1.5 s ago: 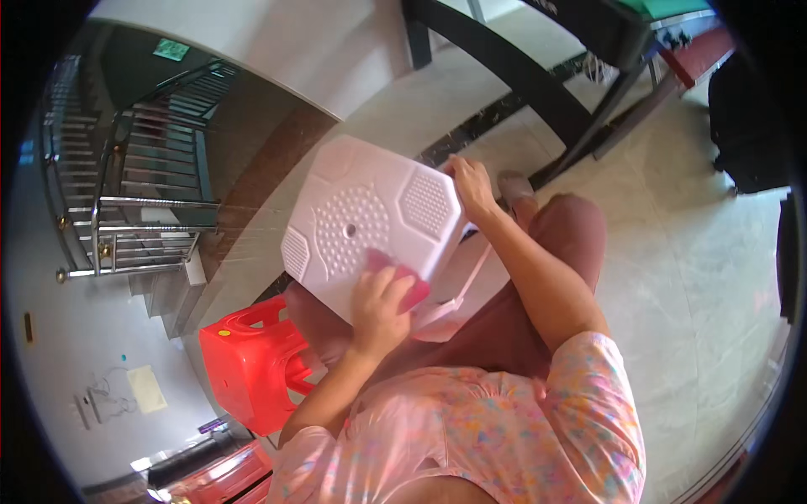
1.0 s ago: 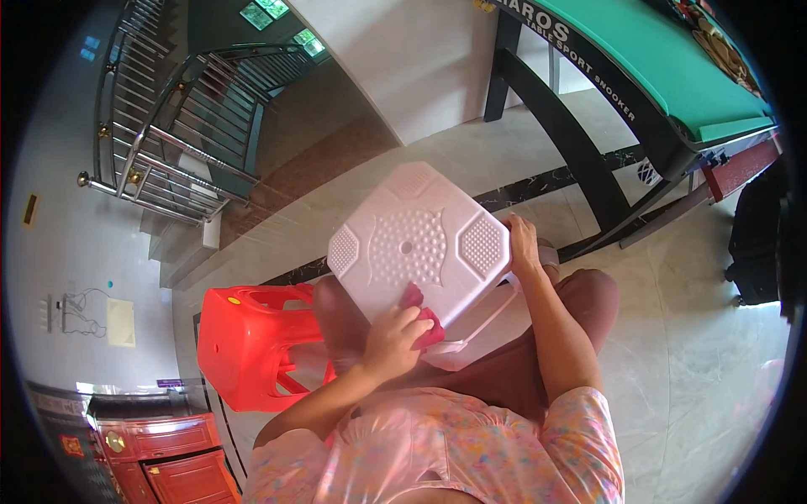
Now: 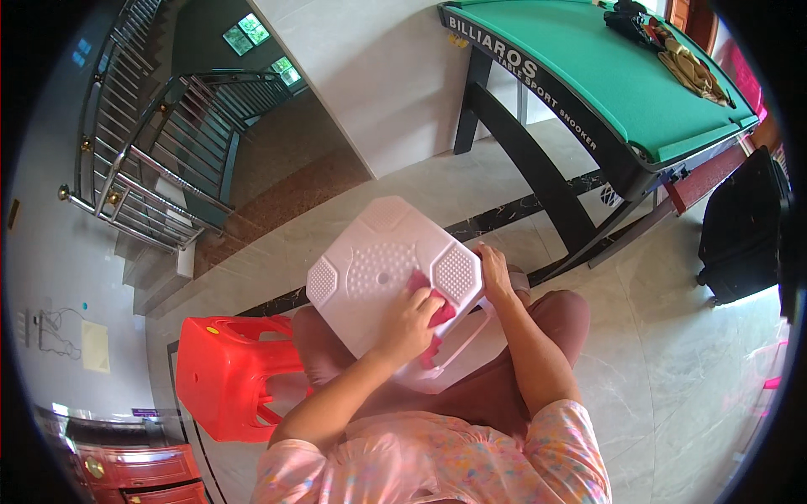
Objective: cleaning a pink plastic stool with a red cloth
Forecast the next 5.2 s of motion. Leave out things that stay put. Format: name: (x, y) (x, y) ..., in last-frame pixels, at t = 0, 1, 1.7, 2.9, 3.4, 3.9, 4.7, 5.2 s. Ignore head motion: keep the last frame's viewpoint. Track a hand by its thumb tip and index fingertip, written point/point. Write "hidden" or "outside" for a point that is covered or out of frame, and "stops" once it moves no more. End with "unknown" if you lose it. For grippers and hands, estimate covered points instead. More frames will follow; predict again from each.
red cloth: (431, 310) (407, 336) (406, 343) (442, 310) (431, 284) (394, 328) (397, 294) (384, 338)
left hand: (429, 320)/(439, 303) (416, 356)/(419, 337) (408, 368)/(415, 351) (445, 322)/(450, 302) (431, 284)/(438, 262) (395, 339)/(399, 315) (396, 284)/(396, 267) (387, 343)/(383, 326)
right hand: (479, 244)/(469, 256) (476, 244)/(467, 256) (470, 254)/(465, 258) stops

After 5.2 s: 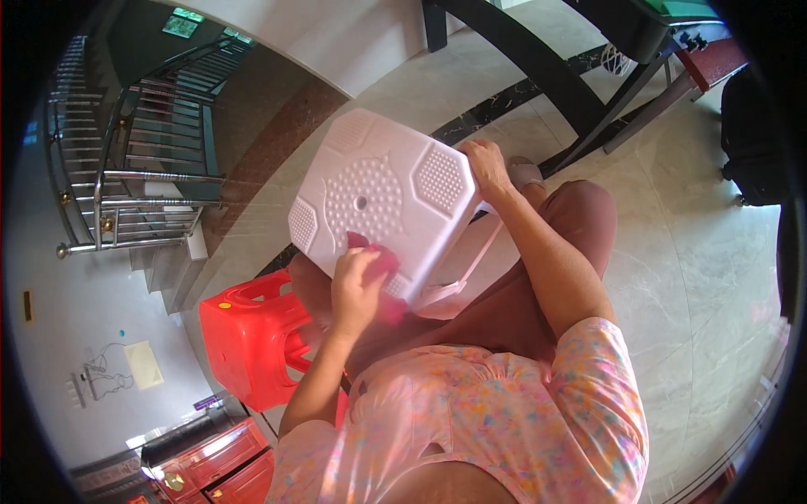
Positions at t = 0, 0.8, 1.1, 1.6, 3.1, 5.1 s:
red cloth: (380, 267) (397, 205) (409, 211) (393, 205) (409, 168) (392, 127)
left hand: (385, 272)/(375, 254) (367, 184)/(389, 170) (389, 201)/(397, 178) (348, 200)/(343, 179) (323, 173)/(343, 191) (320, 179)/(333, 194)
right hand: (461, 154)/(461, 155) (426, 176)/(435, 158) (425, 186)/(424, 175) (434, 199)/(447, 186) (414, 192)/(396, 165) (398, 139)/(379, 116)

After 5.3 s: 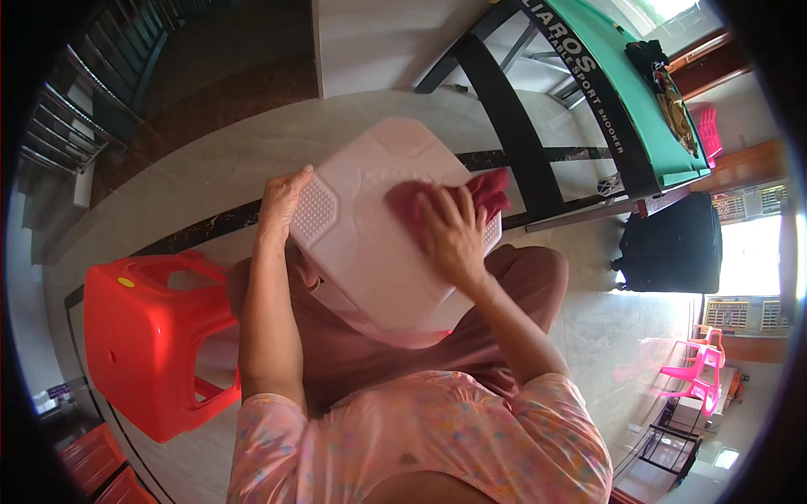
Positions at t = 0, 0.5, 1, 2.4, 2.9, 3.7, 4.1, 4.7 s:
pink plastic stool: (388, 231) (391, 227) (389, 224) (390, 231) (390, 231) (417, 196) (415, 185) (403, 187)
red cloth: (435, 204) (396, 254) (400, 271) (449, 203) (464, 221) (471, 180) (389, 240) (417, 160)
left hand: (309, 165)/(308, 188) (303, 167)/(307, 179) (302, 165)/(306, 176) (267, 226)/(282, 230) (295, 252)/(328, 233) (331, 176)/(345, 168) (336, 141)/(351, 139) (315, 100)/(340, 101)
right hand: (424, 228)/(420, 198) (394, 284)/(390, 252) (373, 325)/(363, 298) (460, 217)/(468, 194) (464, 242)/(479, 228) (462, 200)/(478, 191) (377, 260)/(410, 235) (403, 187)/(440, 152)

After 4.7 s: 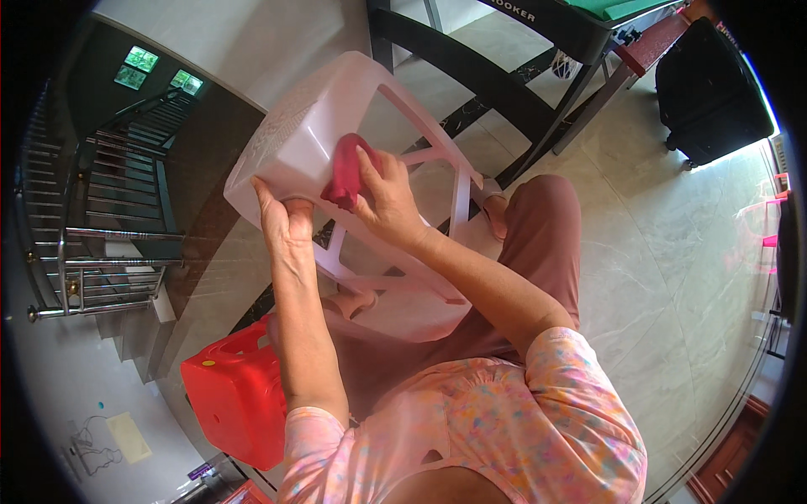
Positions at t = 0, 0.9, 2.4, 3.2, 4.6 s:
pink plastic stool: (359, 195) (326, 196) (319, 206) (310, 210) (317, 213)
red cloth: (348, 170) (350, 218) (427, 218) (363, 206) (432, 202)
left hand: (248, 178)/(277, 159) (239, 215)/(256, 194) (222, 234)/(236, 213) (226, 244)/(243, 219) (221, 251)/(235, 233)
right hand: (353, 199)/(362, 150) (357, 240)/(346, 207) (424, 241)/(416, 213) (378, 224)/(354, 206) (446, 214)/(425, 190)

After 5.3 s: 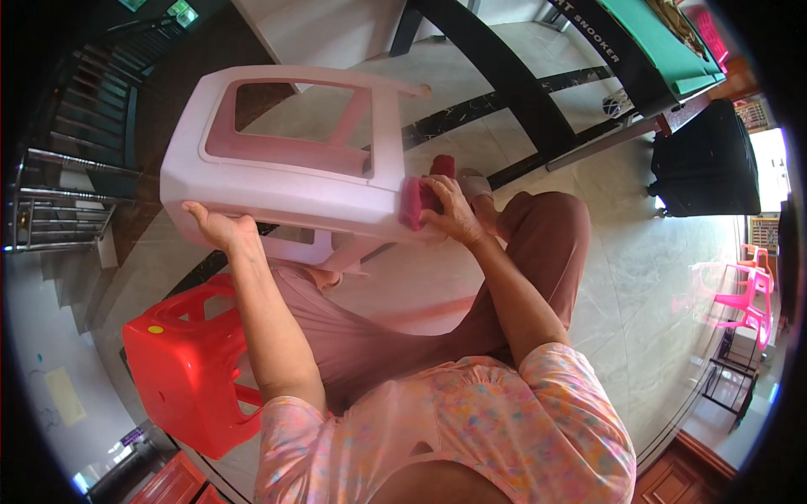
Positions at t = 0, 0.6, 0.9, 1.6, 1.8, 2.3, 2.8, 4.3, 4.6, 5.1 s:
pink plastic stool: (300, 170) (304, 162) (309, 165) (358, 177) (362, 177) (360, 176) (361, 174) (364, 169) (356, 174) (352, 176)
red cloth: (421, 199) (362, 191) (299, 185) (358, 150) (413, 105) (371, 120) (309, 171) (320, 150) (388, 82) (423, 125)
left hand: (183, 202)/(197, 187) (205, 202)/(221, 185) (220, 210)/(246, 180) (272, 219)/(304, 180) (271, 209)/(301, 178) (256, 210)/(287, 180) (255, 206)/(285, 174) (252, 199)/(281, 169) (244, 209)/(265, 180) (226, 215)/(243, 189)
right hand: (423, 212)/(421, 182) (348, 225)/(354, 184) (300, 223)/(300, 172) (352, 185)/(352, 132) (407, 127)/(424, 88) (364, 155)/(366, 113) (310, 202)/(306, 160) (321, 179)/(319, 134) (391, 102)/(397, 83) (404, 143)/(414, 113)

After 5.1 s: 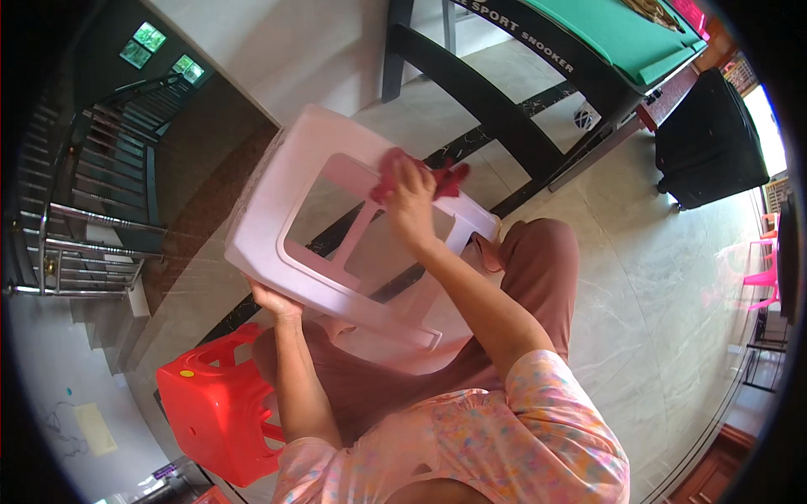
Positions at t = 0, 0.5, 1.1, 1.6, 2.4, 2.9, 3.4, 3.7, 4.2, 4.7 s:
red cloth: (410, 174) (453, 199) (419, 232) (395, 273) (396, 274) (424, 229) (452, 163) (454, 186) (449, 201) (435, 208)
left hand: (243, 273)/(256, 248) (235, 260)/(245, 239) (242, 245)/(249, 231) (244, 239)/(252, 227) (244, 240)/(252, 229) (244, 247)/(256, 230) (257, 261)/(269, 238) (260, 257)/(273, 235) (251, 245)/(261, 239) (305, 206)/(337, 182)
right hand: (395, 194)/(399, 164) (436, 213)/(445, 189) (407, 245)/(412, 228) (391, 292)/(393, 271) (385, 293)/(391, 271) (431, 232)/(432, 223) (473, 159)/(454, 159) (465, 171)/(451, 180) (449, 186)/(437, 194) (440, 198)/(426, 200)

